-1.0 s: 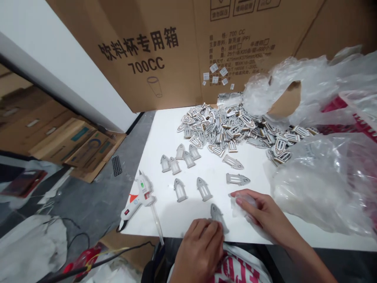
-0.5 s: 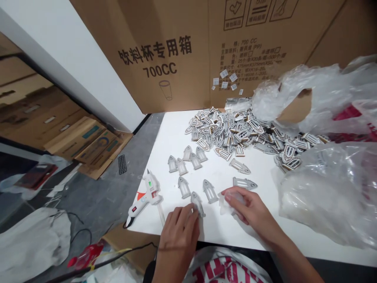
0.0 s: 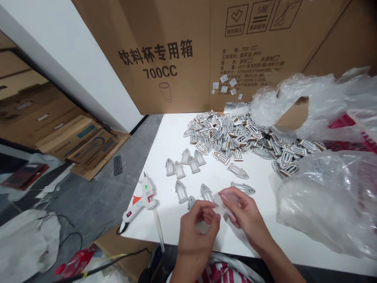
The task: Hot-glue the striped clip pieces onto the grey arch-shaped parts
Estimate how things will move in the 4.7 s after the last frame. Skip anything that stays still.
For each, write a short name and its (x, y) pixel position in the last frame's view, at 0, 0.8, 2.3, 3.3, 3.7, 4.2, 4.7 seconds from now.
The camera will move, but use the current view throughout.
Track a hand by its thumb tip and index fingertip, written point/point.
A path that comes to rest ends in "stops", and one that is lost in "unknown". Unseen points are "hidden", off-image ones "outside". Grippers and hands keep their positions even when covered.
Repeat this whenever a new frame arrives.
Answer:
grey arch-shaped part: (207, 194) (211, 199) (213, 191) (201, 182) stops
grey arch-shaped part: (243, 189) (243, 189) (243, 189) (235, 193) (227, 194) stops
small stack of translucent film pieces: (223, 204) (234, 213) (237, 215) (254, 199) (242, 201) (238, 204) hidden
left hand: (217, 213)/(216, 209) (204, 190)/(210, 191) (212, 207)/(217, 202) (230, 205)/(238, 200) (229, 208)/(232, 206) (229, 212)/(236, 207) (223, 208)/(230, 203)
right hand: (222, 194)/(220, 199) (220, 207)/(214, 205) (224, 211)/(218, 206) (251, 193)/(245, 193) (233, 191)/(227, 195) (235, 195)/(239, 211) (237, 194)/(229, 194)

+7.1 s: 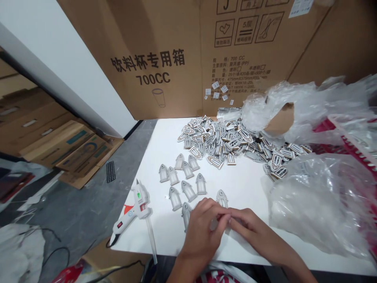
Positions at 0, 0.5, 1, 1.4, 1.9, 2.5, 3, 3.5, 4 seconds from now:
grey arch-shaped part: (222, 200) (223, 201) (222, 202) (222, 202) (219, 199) (217, 198) (217, 193) (214, 188) (208, 178)
grey arch-shaped part: (215, 161) (215, 161) (215, 161) (215, 161) (215, 162) (228, 179) (237, 188) (236, 189) (228, 189)
left hand: (225, 214)/(232, 214) (220, 208)/(225, 208) (218, 212)/(226, 210) (221, 216)/(228, 209) (217, 213)/(221, 213) (215, 213)/(221, 213) (216, 213)/(222, 205) (218, 206)/(220, 198) (210, 189)/(214, 189)
right hand: (226, 219)/(217, 220) (234, 202)/(225, 196) (233, 203)/(224, 197) (233, 205)/(224, 199) (223, 176)/(219, 165) (234, 188)/(235, 191) (245, 193)/(246, 198) (244, 195)/(241, 197) (232, 202)/(227, 191)

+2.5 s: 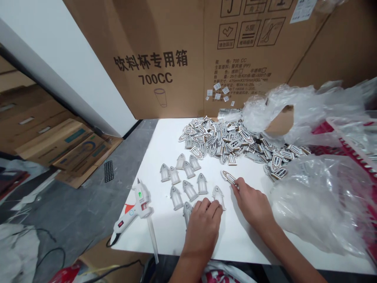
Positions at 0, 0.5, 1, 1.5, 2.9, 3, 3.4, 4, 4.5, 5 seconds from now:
grey arch-shaped part: (219, 197) (218, 193) (215, 188) (210, 178) stops
grey arch-shaped part: (229, 178) (238, 188) (237, 189) (229, 189) (223, 205) (222, 205) (222, 205) (223, 204) stops
left hand: (217, 212)/(222, 213) (217, 212)/(223, 204) (219, 205)/(221, 197) (211, 189)/(215, 189) (219, 214)/(226, 216) (218, 218)/(225, 216) (218, 217)/(225, 214) (225, 220)/(227, 215) stops
right hand: (235, 187)/(236, 191) (246, 193)/(247, 198) (245, 194)/(242, 196) (233, 202)/(228, 191) (234, 200)/(229, 203) (233, 201)/(227, 202) (231, 204)/(223, 201) stops

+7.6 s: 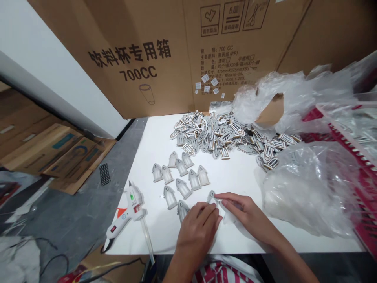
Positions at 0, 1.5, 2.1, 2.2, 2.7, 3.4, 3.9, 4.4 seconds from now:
grey arch-shaped part: (213, 199) (197, 198) stops
grey arch-shaped part: (224, 153) (223, 202) (222, 200) (221, 201) (221, 200) (220, 197) stops
small stack of translucent film pieces: (229, 213) (246, 205) (236, 207) (234, 208) (235, 207) hidden hidden hidden
left hand: (218, 217)/(222, 212) (235, 218)/(233, 212) (232, 222)/(238, 216) (230, 222)/(237, 219) (222, 212)/(228, 208) (218, 208)/(225, 201) (224, 212)/(227, 207) (224, 213)/(226, 208)
right hand: (222, 201)/(214, 199) (245, 193)/(240, 194) (231, 198)/(227, 201) (230, 199)/(226, 203) (232, 202)/(229, 208) (227, 202)/(223, 200) stops

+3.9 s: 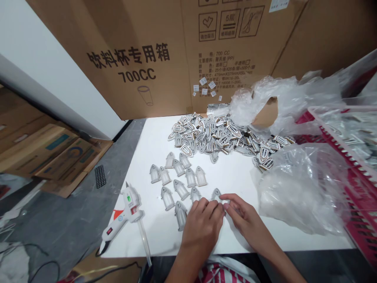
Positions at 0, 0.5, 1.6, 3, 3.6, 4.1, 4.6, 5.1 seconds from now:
grey arch-shaped part: (217, 197) (216, 197) (205, 194) stops
grey arch-shaped part: (214, 156) (214, 156) (221, 183) (227, 200) (219, 198) stops
left hand: (221, 212)/(224, 208) (221, 213)/(223, 209) (210, 206)/(211, 209) (210, 208)/(214, 205) (237, 229)/(237, 227) (220, 215)/(224, 221) (218, 212)/(221, 211) (217, 213)/(220, 215)
right hand: (224, 203)/(220, 201) (224, 203)/(220, 201) (223, 188)/(221, 184) (230, 214)/(227, 208) (235, 202)/(229, 201) (235, 198)/(228, 203) (232, 201)/(234, 208) (225, 208)/(219, 208)

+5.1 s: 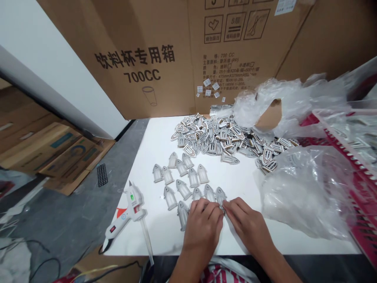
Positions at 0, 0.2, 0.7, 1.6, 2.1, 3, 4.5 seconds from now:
left hand: (220, 214)/(223, 216) (220, 214)/(223, 217) (220, 213)/(223, 218) (224, 213)/(227, 211) (227, 213)/(230, 206) (227, 206)/(231, 202) (224, 211)/(227, 203)
right hand: (228, 208)/(222, 208) (227, 209)/(220, 204) (227, 214)/(223, 204) (230, 210)/(225, 204) (235, 200)/(232, 199) (232, 201)/(225, 197) (231, 200)/(225, 197)

